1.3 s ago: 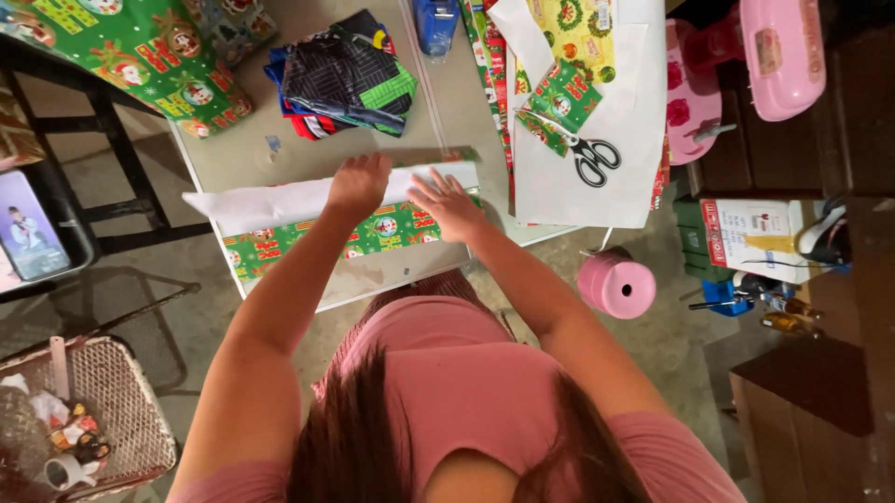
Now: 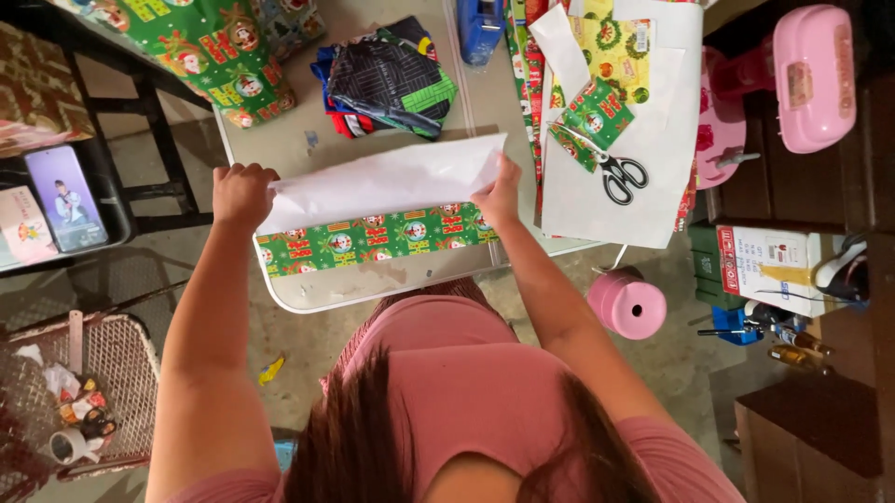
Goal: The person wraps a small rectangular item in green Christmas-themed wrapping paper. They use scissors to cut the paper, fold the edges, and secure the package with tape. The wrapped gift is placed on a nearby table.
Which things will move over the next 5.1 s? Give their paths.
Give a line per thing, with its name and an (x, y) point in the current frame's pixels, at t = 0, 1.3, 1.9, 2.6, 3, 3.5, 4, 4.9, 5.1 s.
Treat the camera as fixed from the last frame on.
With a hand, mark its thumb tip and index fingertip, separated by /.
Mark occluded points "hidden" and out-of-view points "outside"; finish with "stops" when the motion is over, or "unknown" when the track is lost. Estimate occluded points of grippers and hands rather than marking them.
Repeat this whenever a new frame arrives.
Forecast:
green Christmas wrapping paper sheet: (380, 210) (394, 230) (391, 227) (383, 208) (379, 215) (375, 215) (375, 218) (381, 218) (384, 224)
left hand: (273, 190)/(274, 181) (301, 236)/(309, 189) (394, 210)/(411, 205) (379, 191)/(403, 182) (384, 209)/(400, 202) (375, 211)/(396, 203) (379, 215)/(397, 204) (384, 216)/(403, 205) (375, 203)/(384, 198)
right hand: (481, 196)/(499, 156) (498, 173)/(501, 165) (509, 173)/(512, 156) (457, 231)/(458, 206) (483, 193)/(496, 181) (490, 174)/(493, 177) (490, 170)/(497, 169) (475, 194)/(491, 172) (474, 193)/(510, 148)

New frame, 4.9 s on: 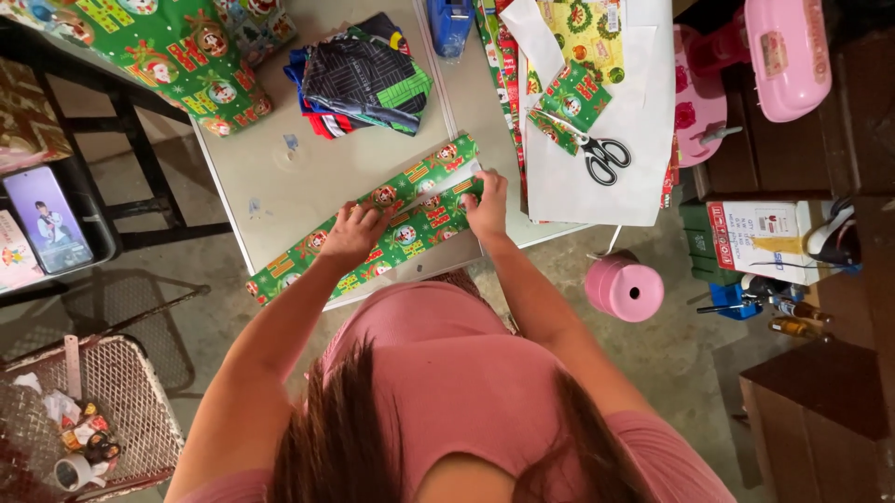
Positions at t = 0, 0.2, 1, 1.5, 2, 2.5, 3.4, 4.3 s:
green Christmas wrapping paper sheet: (372, 226) (375, 231) (303, 222) (325, 259) (360, 240) (376, 221) (376, 208) (381, 209)
left hand: (374, 224)/(392, 212) (364, 211)/(373, 206) (347, 272)/(333, 288) (322, 359)/(320, 341) (323, 287)/(329, 260) (309, 189)/(308, 171) (308, 261)/(302, 240) (297, 263)/(280, 260)
right hand: (463, 195)/(478, 172) (463, 194)/(495, 147) (404, 269)/(407, 254) (400, 231)/(358, 177) (437, 227)/(437, 230) (421, 270)/(413, 259) (416, 225)/(419, 218) (413, 208)/(420, 200)

